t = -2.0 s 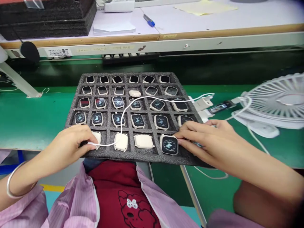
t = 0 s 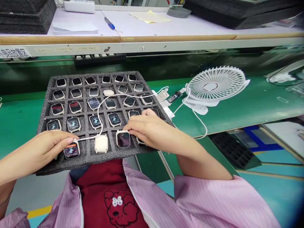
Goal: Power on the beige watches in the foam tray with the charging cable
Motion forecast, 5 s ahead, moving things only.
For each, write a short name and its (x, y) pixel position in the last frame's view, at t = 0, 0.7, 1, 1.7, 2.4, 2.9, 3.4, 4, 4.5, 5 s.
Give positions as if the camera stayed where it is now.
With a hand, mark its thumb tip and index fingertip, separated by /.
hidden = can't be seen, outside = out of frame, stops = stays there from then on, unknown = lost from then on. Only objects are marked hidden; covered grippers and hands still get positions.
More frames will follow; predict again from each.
white charging cable: (107, 99) (108, 103) (107, 100) (105, 100) (120, 119) (115, 120) (141, 144) (152, 112) (160, 88) (160, 88)
white charging cable with USB tester: (180, 106) (180, 107) (188, 98) (177, 108) (172, 108) (170, 111) (208, 133) (195, 107) (190, 96) (190, 96)
beige smartwatch: (101, 144) (102, 142) (103, 144) (99, 142) (106, 151) (103, 147) (98, 148) (98, 148) (110, 150) (88, 134)
beige smartwatch: (123, 139) (127, 134) (125, 134) (125, 134) (125, 134) (125, 134) (125, 134) (133, 136) (120, 138) (118, 144)
left hand: (74, 140)/(78, 141) (99, 146)/(100, 149) (95, 145)/(102, 143) (101, 133)/(104, 138) (103, 152)/(102, 160) (114, 161)/(109, 168) outside (133, 142)/(133, 131) (120, 154)/(118, 133) (92, 119)/(94, 135)
right hand: (129, 129)/(125, 135) (136, 122)/(130, 128) (144, 112)/(141, 117) (186, 111)/(181, 110) (173, 109)/(165, 109) (170, 110)/(161, 111) (185, 204)/(159, 193) unknown

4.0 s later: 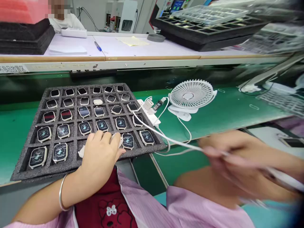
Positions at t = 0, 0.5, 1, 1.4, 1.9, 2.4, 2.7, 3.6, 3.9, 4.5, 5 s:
white charging cable: (127, 132) (134, 123) stops
white charging cable with USB tester: (167, 115) (167, 106) stops
beige smartwatch: (82, 151) (95, 154) (74, 138) (79, 113) (67, 106) (69, 108) (71, 110) (72, 113) (76, 115) stops
beige smartwatch: (120, 142) (107, 143) (106, 150) (96, 93) (89, 105) (90, 108) (91, 110) (91, 113) stops
left hand: (119, 146)/(118, 136) (105, 158)/(103, 138) (77, 124)/(80, 139) (85, 115)/(84, 109) (75, 97)/(74, 103) (77, 107)/(75, 102) (78, 111)/(77, 104) (78, 114)/(78, 107) (80, 116)/(82, 109) stops

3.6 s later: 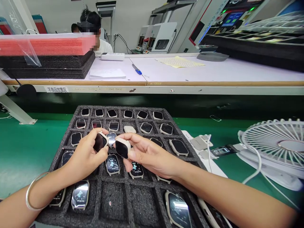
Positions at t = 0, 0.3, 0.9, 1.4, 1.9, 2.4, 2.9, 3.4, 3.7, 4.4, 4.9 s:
beige smartwatch: (123, 148) (123, 149) (122, 149) (122, 149) (122, 149) (123, 149) (122, 149) (123, 149) (122, 150) (122, 145) (127, 139)
left hand: (107, 147)/(107, 135) (109, 149)/(111, 138) (108, 148)/(111, 137) (108, 148)/(110, 137) (109, 148)/(111, 137) (107, 149)/(111, 137) (107, 148)/(111, 137) (107, 149)/(111, 137) (107, 148)/(110, 137) (113, 149)/(110, 131) (109, 140)/(106, 137)
right hand: (128, 153)/(115, 142) (129, 154)/(116, 142) (127, 154)/(115, 139) (128, 154)/(116, 138) (128, 153)/(116, 137) (129, 153)/(116, 138) (129, 154)/(116, 138) (129, 154)/(116, 139) (129, 155)/(115, 139) (128, 149)/(116, 130) (127, 144)/(122, 131)

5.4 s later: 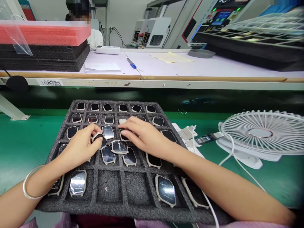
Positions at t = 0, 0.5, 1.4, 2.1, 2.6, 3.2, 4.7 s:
beige smartwatch: (123, 121) (122, 120) (121, 114) (119, 117) (118, 119) stops
left hand: (101, 137)/(100, 135) (105, 140)/(100, 131) (110, 142)/(107, 123) (109, 152)/(108, 128) (107, 150)/(106, 128) (107, 151)/(107, 130) (109, 150)/(108, 131)
right hand: (121, 131)/(116, 128) (123, 123)/(117, 118) (122, 113)/(118, 110) (117, 119)/(114, 114) (116, 120)/(113, 113) stops

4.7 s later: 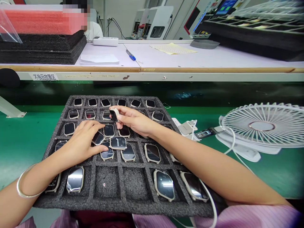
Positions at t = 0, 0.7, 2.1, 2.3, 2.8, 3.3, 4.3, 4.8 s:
beige smartwatch: (114, 115) (118, 113) (118, 113) (117, 113) (117, 114) (117, 114) (118, 114) (120, 111)
left hand: (107, 146)/(105, 128) (106, 148)/(106, 127) (97, 142)/(104, 124) (96, 141)/(104, 125) (100, 142)/(95, 132) (100, 139)/(95, 132) (97, 138)/(90, 136) (98, 139)/(90, 136)
right hand: (113, 118)/(109, 110) (117, 107)/(113, 107) (118, 117)/(115, 111) (118, 118)/(114, 112) (119, 120)/(112, 111) (119, 120)/(112, 111) (119, 120)/(112, 111) (121, 116)/(118, 110)

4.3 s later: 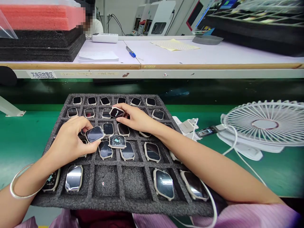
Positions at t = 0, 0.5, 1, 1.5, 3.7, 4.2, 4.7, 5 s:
white charging cable: (213, 205) (213, 205) (213, 205) (213, 205) (213, 196) (150, 116) (127, 114) (130, 107)
beige smartwatch: (95, 134) (95, 134) (95, 134) (94, 134) hidden (97, 140) stops
beige smartwatch: (117, 142) (117, 142) (117, 142) (117, 141) (136, 183) stops
beige smartwatch: (117, 113) (119, 110) (121, 112) (121, 114) (121, 114) (121, 114) (120, 114) (125, 111)
right hand: (118, 119)/(112, 109) (120, 114)/(117, 109) (127, 114)/(120, 113) (116, 149)/(116, 137) (153, 220)/(152, 227) (163, 113)/(162, 117) (129, 116)/(128, 118) (131, 106)/(130, 111)

